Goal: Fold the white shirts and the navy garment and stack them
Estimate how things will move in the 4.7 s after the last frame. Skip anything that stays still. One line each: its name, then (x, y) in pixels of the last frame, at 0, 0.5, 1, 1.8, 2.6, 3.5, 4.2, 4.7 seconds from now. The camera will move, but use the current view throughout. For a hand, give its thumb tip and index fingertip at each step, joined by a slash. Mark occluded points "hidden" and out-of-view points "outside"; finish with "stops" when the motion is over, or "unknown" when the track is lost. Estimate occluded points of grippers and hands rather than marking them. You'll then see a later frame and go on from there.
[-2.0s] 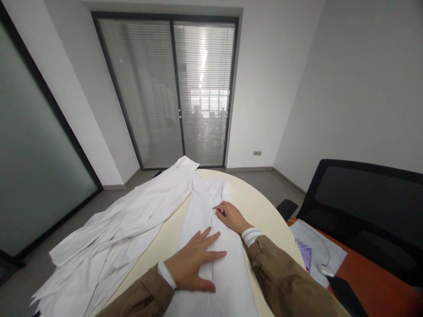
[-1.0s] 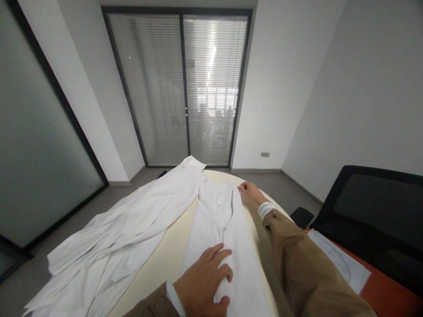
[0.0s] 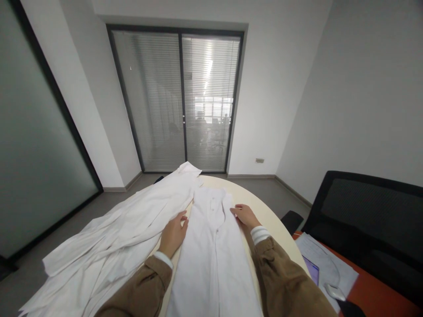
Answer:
white button-up shirt: (213, 245) (214, 246) (215, 251) (217, 257) (219, 263) (216, 247) (215, 256) (217, 262)
left hand: (188, 221)/(188, 212) (194, 219)/(192, 221) (193, 212)/(189, 213) (192, 228)/(189, 219) (193, 272)/(199, 249) (194, 257)/(197, 236) (191, 247)/(186, 235) (191, 272)/(196, 248)
right hand: (231, 209)/(233, 209) (227, 214)/(234, 220) (229, 210)/(224, 208) (229, 235)/(228, 228) (235, 250)/(239, 259) (237, 237)/(238, 243) (236, 234)/(234, 223) (243, 268)/(228, 238)

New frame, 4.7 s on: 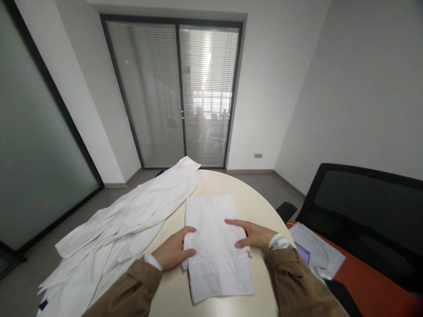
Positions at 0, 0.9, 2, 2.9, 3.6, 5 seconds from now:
white button-up shirt: (215, 243) (215, 258) (216, 256) (213, 237) (214, 233) (214, 228)
left hand: (192, 252)/(196, 232) (180, 214)/(180, 202) (198, 231)/(202, 219) (191, 226)/(187, 213) (197, 237)/(197, 226) (192, 235)/(191, 233)
right hand: (238, 247)/(226, 224) (230, 208)/(227, 199) (225, 211)/(225, 210) (226, 211)/(232, 201) (235, 243)/(232, 233) (238, 240)/(242, 251)

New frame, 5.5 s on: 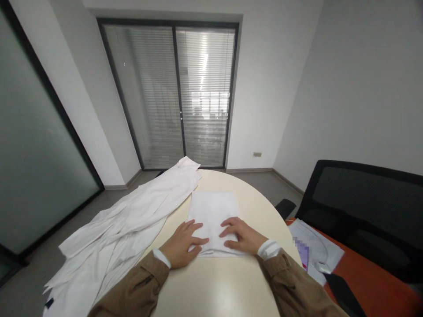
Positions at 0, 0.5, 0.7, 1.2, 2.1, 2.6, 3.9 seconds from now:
white button-up shirt: (215, 225) (215, 235) (215, 240) (211, 252) (217, 246) (206, 238) (208, 228)
left hand: (200, 247)/(209, 243) (204, 261)/(212, 237) (205, 260)/(211, 245) (200, 230)/(201, 217) (196, 221)/(191, 206) (190, 215)/(189, 210) (193, 222)/(193, 210)
right hand: (224, 244)/(221, 237) (218, 245)/(211, 224) (217, 230)/(213, 212) (216, 219)/(216, 209) (233, 203)/(236, 194) (224, 222)/(218, 208) (226, 217)/(221, 209)

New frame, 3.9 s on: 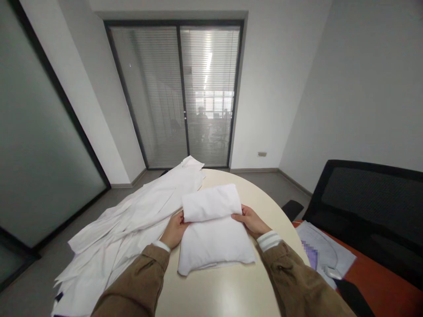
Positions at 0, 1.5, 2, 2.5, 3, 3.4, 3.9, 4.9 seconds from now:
left hand: (198, 222)/(199, 210) (184, 214)/(188, 215) (208, 237)/(209, 220) (202, 225)/(198, 212) (204, 226)/(203, 212) (201, 223)/(198, 210) (199, 222)/(201, 211) (198, 222)/(199, 210)
right hand: (232, 218)/(227, 209) (233, 211)/(233, 213) (220, 217)/(215, 207) (209, 226)/(212, 212) (210, 225)/(213, 210) (206, 230)/(208, 213) (206, 230)/(207, 212) (206, 243)/(203, 221)

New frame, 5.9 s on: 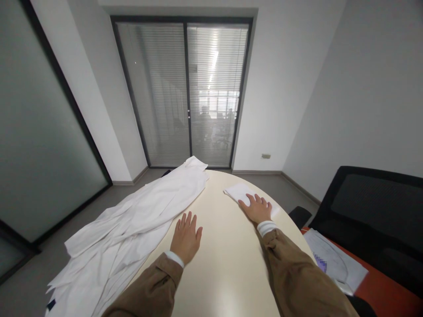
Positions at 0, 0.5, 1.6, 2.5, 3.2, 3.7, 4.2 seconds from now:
white button-up shirt: (250, 200) (253, 193) (262, 199) stops
white long-sleeved shirt: (139, 210) (139, 210) (142, 211) (146, 216) (155, 214) (163, 216) (182, 220)
left hand: (200, 228)/(196, 217) (199, 225)/(197, 216) (167, 208)/(167, 207) (174, 215)/(181, 198) (209, 233)/(219, 217) (188, 226)/(195, 213) (205, 218)/(219, 216)
right hand: (241, 201)/(248, 195) (245, 192)/(251, 189) (242, 218)/(234, 211) (239, 220)/(230, 213) (221, 223)/(218, 226) (219, 228)/(221, 204) (217, 221)/(231, 200)

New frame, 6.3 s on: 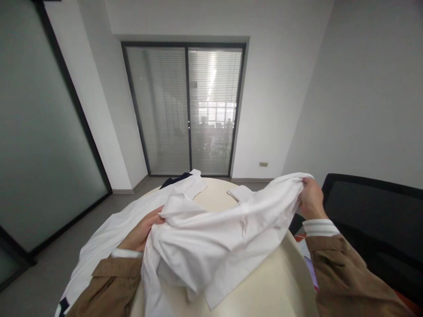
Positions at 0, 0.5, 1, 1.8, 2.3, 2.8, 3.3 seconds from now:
white long-sleeved shirt: (215, 240) (217, 261) (221, 259) (216, 250) (213, 246) (205, 216) (207, 221)
left hand: (167, 219)/(175, 207) (196, 225)/(192, 203) (193, 227)/(192, 227) (184, 228)/(169, 228) unknown

